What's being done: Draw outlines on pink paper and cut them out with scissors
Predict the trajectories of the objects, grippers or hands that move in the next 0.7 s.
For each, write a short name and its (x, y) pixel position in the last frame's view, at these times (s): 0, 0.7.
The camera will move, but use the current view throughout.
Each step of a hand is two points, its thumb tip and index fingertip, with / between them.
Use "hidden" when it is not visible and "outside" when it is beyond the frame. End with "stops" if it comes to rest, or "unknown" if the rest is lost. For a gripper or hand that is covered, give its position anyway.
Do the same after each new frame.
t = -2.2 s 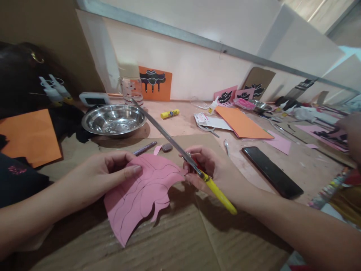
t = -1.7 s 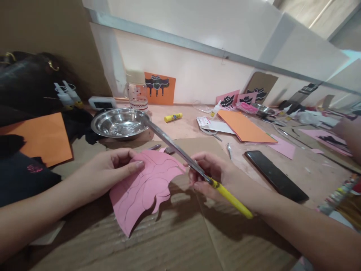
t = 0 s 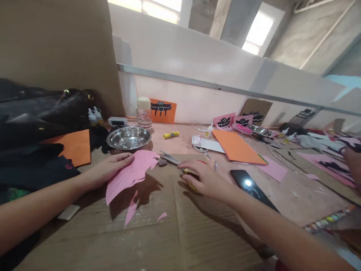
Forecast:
pink paper with drawn outlines: (131, 173) (100, 188)
left hand: (137, 159)/(137, 163) (100, 158)/(104, 164)
right hand: (182, 178)/(176, 170) (191, 179)/(181, 166)

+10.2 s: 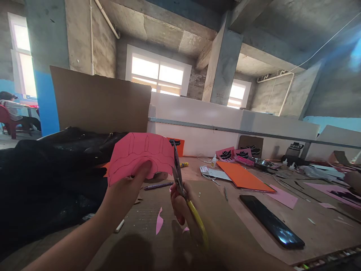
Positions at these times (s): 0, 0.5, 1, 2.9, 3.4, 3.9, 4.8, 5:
pink paper with drawn outlines: (141, 157) (141, 156) (138, 153) (135, 147) (136, 146) (136, 145) (141, 148) (141, 148)
scissors with yellow and red handles: hidden hidden (182, 192) hidden (177, 197) (175, 198) stops
left hand: (149, 159)/(148, 168) (147, 159)/(146, 170) (147, 158)/(146, 168) (144, 156)/(144, 167) (143, 154)/(143, 163) (142, 154)/(142, 160) (145, 159)/(135, 177) (146, 160)/(135, 178)

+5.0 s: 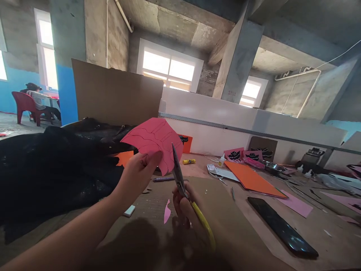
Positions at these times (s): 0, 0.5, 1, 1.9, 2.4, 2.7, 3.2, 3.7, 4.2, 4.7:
pink paper with drawn outlines: (155, 141) (156, 141) (157, 141) (160, 142) (162, 141) (162, 141) (162, 141) (162, 141) (164, 144) (163, 144)
left hand: (159, 153)/(149, 168) (159, 153)/(147, 168) (158, 152)/(147, 168) (157, 152)/(149, 163) (157, 152)/(151, 161) (157, 150)/(150, 161) (157, 150)/(151, 161) (157, 150)/(152, 160) (159, 155)/(150, 166) (161, 154)/(149, 167)
right hand: (184, 195)/(175, 194) (176, 195)/(175, 195) (174, 196)/(175, 196) (175, 200)/(173, 205) (174, 201)/(173, 205) (173, 203)/(172, 203) (173, 203)/(172, 202) (173, 201)/(173, 199) (180, 198)/(176, 198) unknown

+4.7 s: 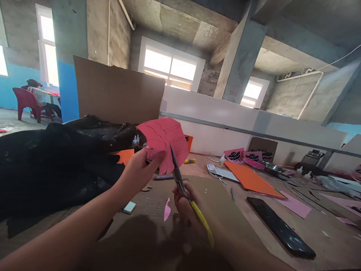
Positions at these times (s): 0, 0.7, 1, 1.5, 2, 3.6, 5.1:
pink paper with drawn outlines: (165, 142) (163, 142) (162, 142) (162, 142) (160, 144) (159, 147) hidden
left hand: (162, 152)/(150, 165) (162, 153)/(151, 166) (162, 153)/(150, 166) (163, 154)/(151, 166) (165, 155)/(159, 165) (164, 152)/(158, 165) unknown

